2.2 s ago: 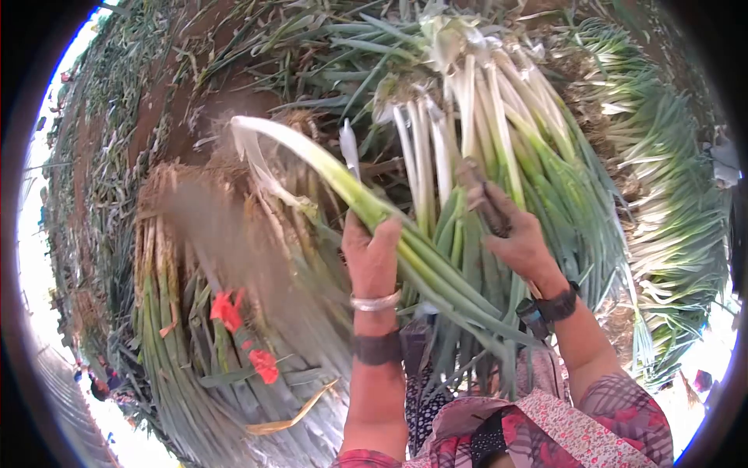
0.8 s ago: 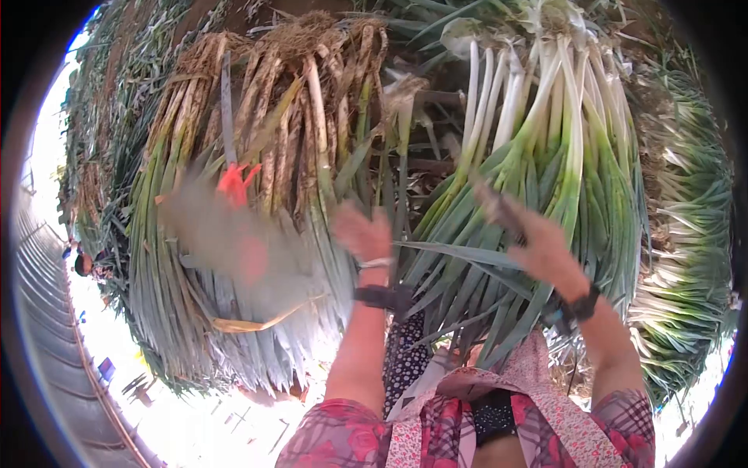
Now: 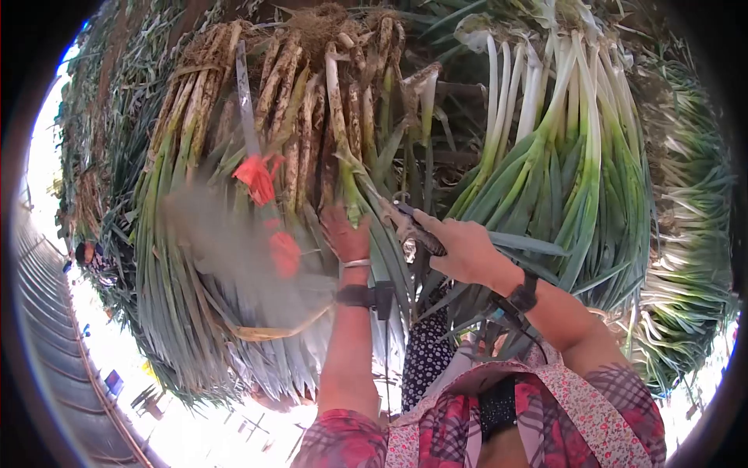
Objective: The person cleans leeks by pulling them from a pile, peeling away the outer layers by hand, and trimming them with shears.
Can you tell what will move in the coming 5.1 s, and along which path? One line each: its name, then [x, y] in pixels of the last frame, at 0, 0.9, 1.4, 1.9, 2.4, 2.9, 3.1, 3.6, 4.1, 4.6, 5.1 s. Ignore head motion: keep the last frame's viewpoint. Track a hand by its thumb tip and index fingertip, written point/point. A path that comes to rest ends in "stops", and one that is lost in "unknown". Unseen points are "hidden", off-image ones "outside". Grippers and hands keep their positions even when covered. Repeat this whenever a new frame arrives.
metal shears: [404, 222] [377, 213] [362, 134] [540, 161] [455, 273] [415, 262] [401, 262] [376, 221] [376, 238] [365, 164] [469, 154]
thick leek: [349, 181] [345, 210] [350, 231] [449, 135] [533, 136] stops
long leek: hidden hidden hidden [373, 186] [361, 211] [360, 216] [353, 215] [349, 219] [353, 230] [357, 238] [414, 210]
left hand: [369, 214]/[336, 200] [368, 245]/[336, 222] [371, 265]/[334, 236] [495, 182]/[461, 136] [379, 241]/[355, 236] [378, 237]/[353, 228] [367, 242]/[349, 234] [362, 245]/[347, 238] [368, 249]/[354, 239] [373, 253]/[366, 240] [455, 230]/[425, 177]
right hand: [431, 260]/[420, 211] [399, 252]/[397, 203] [383, 172]/[377, 126] [543, 216]/[549, 151] [490, 302]/[466, 259] [438, 297]/[428, 250] [429, 301]/[417, 252] [401, 257]/[394, 211] [404, 280]/[391, 227] [388, 201]/[382, 153] [498, 211]/[487, 150]

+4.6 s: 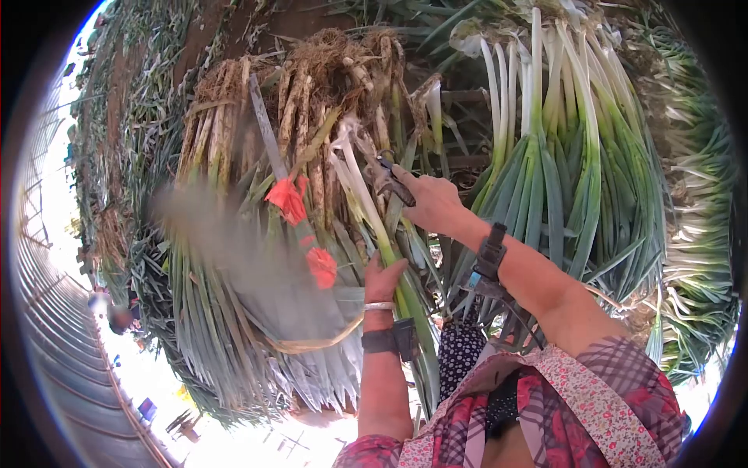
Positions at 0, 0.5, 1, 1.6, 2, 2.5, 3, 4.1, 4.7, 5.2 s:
metal shears: [386, 178] [477, 158] [574, 183] [461, 243] [448, 229] [443, 265] [421, 214] [428, 197] [584, 155] [452, 246]
long leek: [386, 248] [435, 214] [531, 130] [531, 130] [531, 130] [531, 130] [531, 130] hidden hidden hidden
slender leek: hidden hidden [392, 216] [390, 207] [403, 233] [399, 227] [390, 244] [400, 263] [512, 124] [512, 124]
long leek: hidden hidden hidden hidden hidden hidden hidden hidden [401, 154] [395, 184]
left hand: [402, 259]/[394, 249] [472, 227]/[440, 184] [464, 186]/[448, 181] [394, 227]/[379, 211] [402, 246]/[379, 242] [418, 247]/[396, 244] [406, 266]/[387, 258] [427, 299]/[411, 274] [515, 170]/[504, 156] [416, 238]/[388, 225]
right hand: [410, 210]/[399, 167] [510, 206]/[493, 151] [585, 221]/[581, 168] [485, 266]/[470, 222] [472, 265]/[463, 221] [464, 285]/[455, 256] [447, 246]/[435, 202] [456, 225]/[438, 183] [589, 195]/[592, 144] [479, 268]/[460, 228]

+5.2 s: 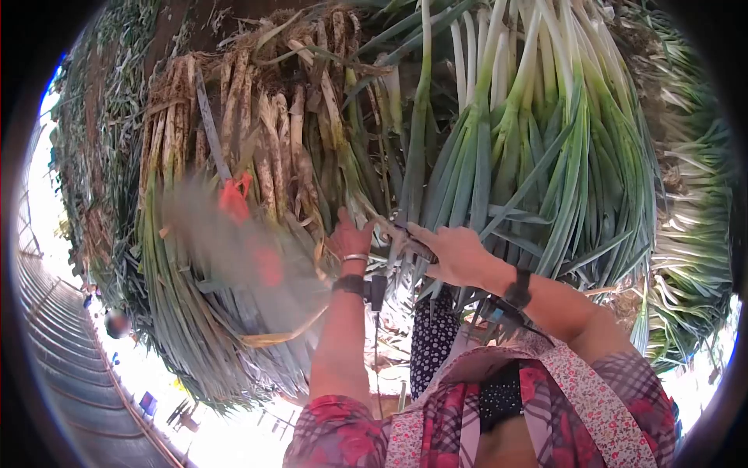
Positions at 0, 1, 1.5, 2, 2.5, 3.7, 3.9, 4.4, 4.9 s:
metal shears: [403, 240] [414, 220] [389, 156] [354, 94] [405, 174] [429, 165] [490, 173] [563, 182] [599, 105]
thin leek with curled tip: [422, 99] [422, 99] [422, 99] [422, 99] [422, 99] [422, 99] [422, 99] [422, 81] [480, 107]
long leek: [349, 170] [373, 183] [367, 185] [351, 186] [343, 200] [247, 142] [295, 64] [427, 88] [497, 112]
left hand: [375, 224]/[346, 211] [392, 196]/[361, 189] [376, 191]/[361, 191] [358, 197]/[355, 197] [356, 214]/[346, 200] [294, 201]/[254, 171] [356, 111]/[324, 67] [431, 109]/[417, 103] [533, 139]/[490, 107]
right hand: [434, 263]/[413, 219] [434, 255]/[429, 208] [417, 192]/[405, 147] [386, 121]/[369, 81] [443, 211]/[419, 161] [459, 199]/[444, 161] [513, 211]/[500, 164] [581, 234]/[579, 181] [610, 150]/[608, 104]

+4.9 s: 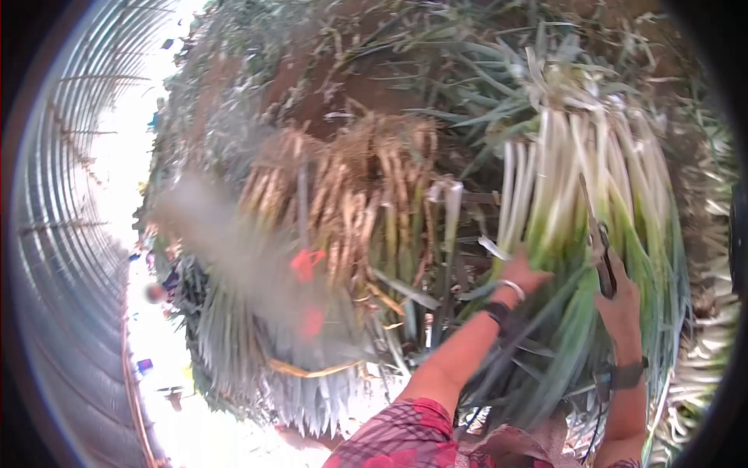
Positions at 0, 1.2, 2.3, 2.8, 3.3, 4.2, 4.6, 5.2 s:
metal shears: [600, 249] [531, 252] [444, 300] [440, 326] [432, 335] [438, 232] [434, 274] [435, 236]
thick leek: hidden hidden [427, 272] [429, 277] [421, 278] [413, 278] [406, 289] [403, 292]
bunch of leek leaf scraps: [450, 234] [482, 170] hidden hidden hidden hidden hidden hidden
left hand: [549, 274]/[521, 241] [422, 102]/[416, 92] [418, 284]/[412, 278] [434, 296]/[424, 293] [420, 300]/[421, 293] [410, 289]/[408, 294] [401, 295]/[405, 298] [399, 303]/[399, 308]
right hand: [600, 291]/[610, 247] [547, 291]/[544, 249] [455, 327]/[458, 293] [449, 353]/[454, 320] [442, 370]/[446, 333] [448, 263]/[449, 227] [448, 310]/[448, 275] [447, 270]/[451, 235]

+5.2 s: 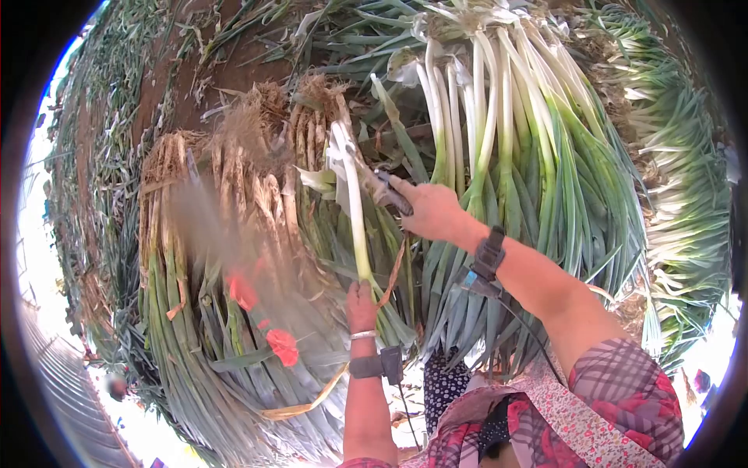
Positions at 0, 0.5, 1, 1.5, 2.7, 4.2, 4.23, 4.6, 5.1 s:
metal shears: [380, 187] [559, 138] [428, 221] [404, 216] [398, 213] [497, 204] [474, 211] [392, 242] [398, 254]
thick leek: [363, 267] [471, 159] [472, 181] stops
slender leek: hidden [394, 191] [370, 205] [375, 219] [373, 236] [530, 140] [530, 134] [516, 133] [516, 133]
small leek: hidden hidden [350, 192] [350, 192] [350, 192] [350, 192] [350, 192] [340, 193] [357, 226]
left hand: [364, 281]/[366, 287] [485, 184]/[482, 179] [383, 233]/[368, 234] [370, 226]/[364, 234] [393, 242]/[376, 242] [557, 284]/[543, 248] [542, 290]/[530, 260] [352, 213]/[339, 209] [375, 242]/[366, 242]
right hand: [410, 219]/[397, 179] [557, 177]/[568, 116] [462, 253]/[443, 222] [433, 241]/[415, 204] [428, 239]/[408, 201] [525, 236]/[511, 186] [511, 244]/[494, 198] [425, 263]/[402, 229] [428, 283]/[409, 242]

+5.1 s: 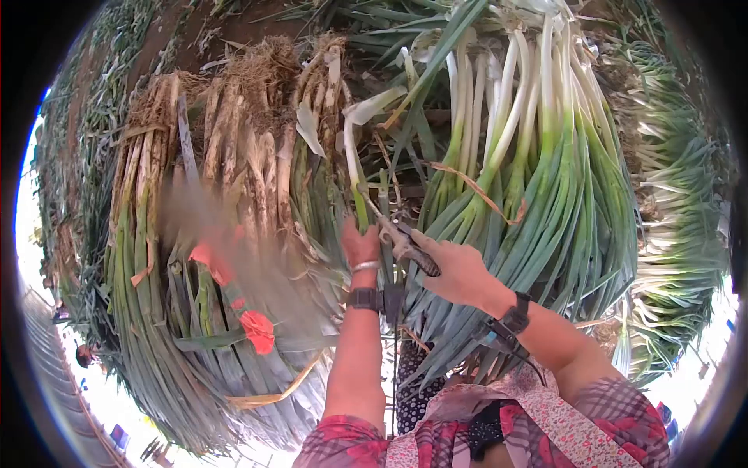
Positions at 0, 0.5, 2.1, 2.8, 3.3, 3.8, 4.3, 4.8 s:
metal shears: [403, 242] [390, 175] [459, 128] [480, 151] [492, 153] [431, 270] [407, 244] [421, 267]
small leek: [360, 205] [377, 232] [510, 159] [507, 166] stops
bunch of leek peelings: hidden hidden [392, 117] [385, 114] [394, 15] hidden hidden hidden
left hand: [373, 224]/[362, 223] [389, 257]/[378, 255] [522, 210]/[506, 177] [407, 125]/[364, 130] outside [327, 261]/[296, 252] [341, 239]/[312, 241] [365, 240]/[354, 231]
right hand: [432, 279]/[417, 231] [411, 208]/[403, 164] [485, 150]/[472, 125] [492, 190]/[488, 149] [503, 185]/[498, 149] [469, 300]/[446, 261] [431, 277]/[422, 225] [447, 302]/[435, 257]

